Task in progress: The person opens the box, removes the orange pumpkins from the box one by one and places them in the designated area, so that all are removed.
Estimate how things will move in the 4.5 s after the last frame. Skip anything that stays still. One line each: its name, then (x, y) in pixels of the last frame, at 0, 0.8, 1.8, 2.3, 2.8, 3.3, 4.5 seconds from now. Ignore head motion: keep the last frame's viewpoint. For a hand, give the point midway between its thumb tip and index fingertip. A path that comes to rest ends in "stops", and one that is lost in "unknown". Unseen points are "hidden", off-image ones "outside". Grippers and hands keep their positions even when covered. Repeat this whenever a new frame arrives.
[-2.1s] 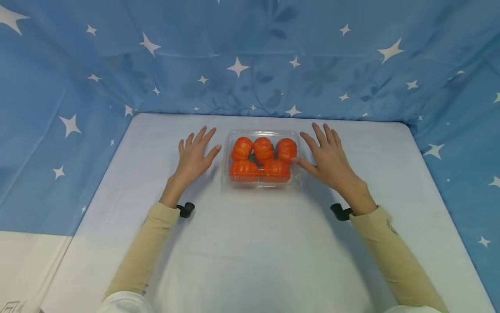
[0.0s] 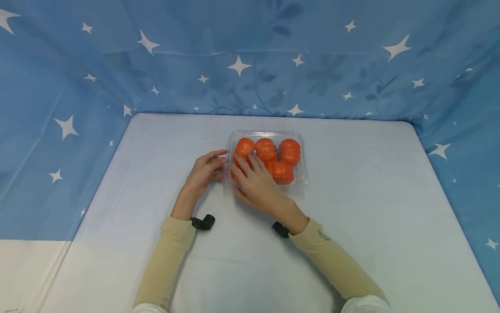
right hand: (237, 176) (237, 173) (249, 174) (268, 174) (288, 173) (296, 172) (310, 151)

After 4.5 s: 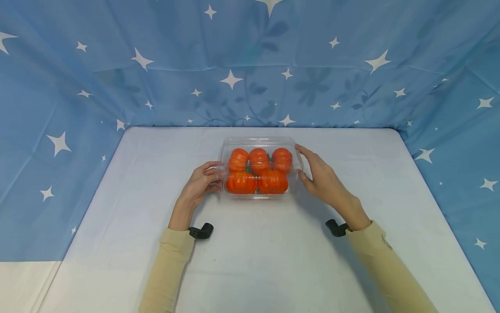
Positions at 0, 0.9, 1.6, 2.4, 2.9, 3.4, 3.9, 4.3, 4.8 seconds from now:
clear plastic clamshell box: (259, 168) (258, 169) (257, 179) stops
right hand: (302, 160) (304, 137) (301, 135) (296, 131) (294, 136) (291, 143) (295, 142) (295, 152) (288, 169)

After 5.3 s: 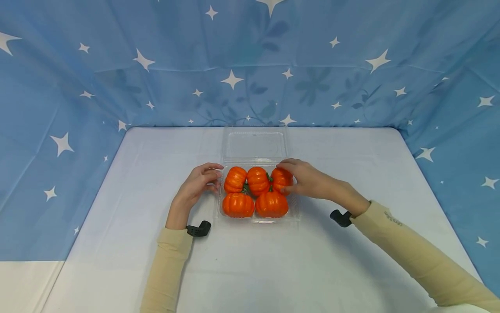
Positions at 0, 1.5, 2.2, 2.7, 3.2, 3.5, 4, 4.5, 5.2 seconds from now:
small orange pumpkin: (282, 179) (287, 177) (292, 175) (299, 166) (309, 157) (310, 154) (314, 151) stops
right hand: (283, 180) (293, 176) (303, 176) (311, 167) (321, 159) (322, 157) (324, 152) stops

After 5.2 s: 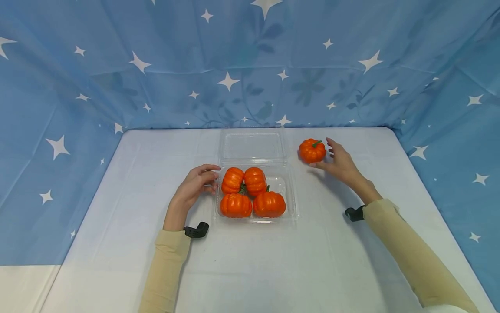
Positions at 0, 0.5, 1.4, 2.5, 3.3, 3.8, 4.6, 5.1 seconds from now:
large orange pumpkin: (270, 204) (270, 204) (270, 204) (270, 204) (268, 206) (267, 205) (268, 202) (269, 193)
right hand: (324, 151) (324, 157) (301, 167) (273, 189) (270, 202) (269, 205) (272, 200) (274, 191)

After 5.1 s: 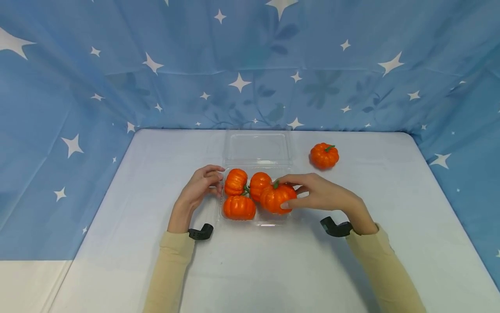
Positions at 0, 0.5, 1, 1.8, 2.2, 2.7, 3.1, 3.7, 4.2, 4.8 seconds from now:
large orange pumpkin: (278, 198) (284, 192) (290, 184) (306, 170) (320, 162) (346, 155) (360, 154) (359, 163) (353, 169) (352, 168)
right hand: (283, 197) (288, 191) (295, 184) (312, 171) (326, 165) (350, 157) (364, 155) (364, 163) (360, 168) (358, 170)

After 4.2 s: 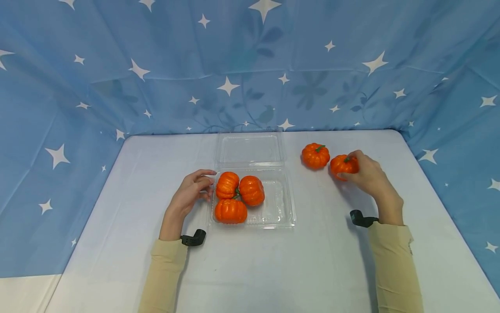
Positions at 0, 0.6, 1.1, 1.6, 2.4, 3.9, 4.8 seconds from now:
right hand: (350, 167) (349, 169) (348, 167) (340, 159) (310, 163) (260, 175) (245, 185)

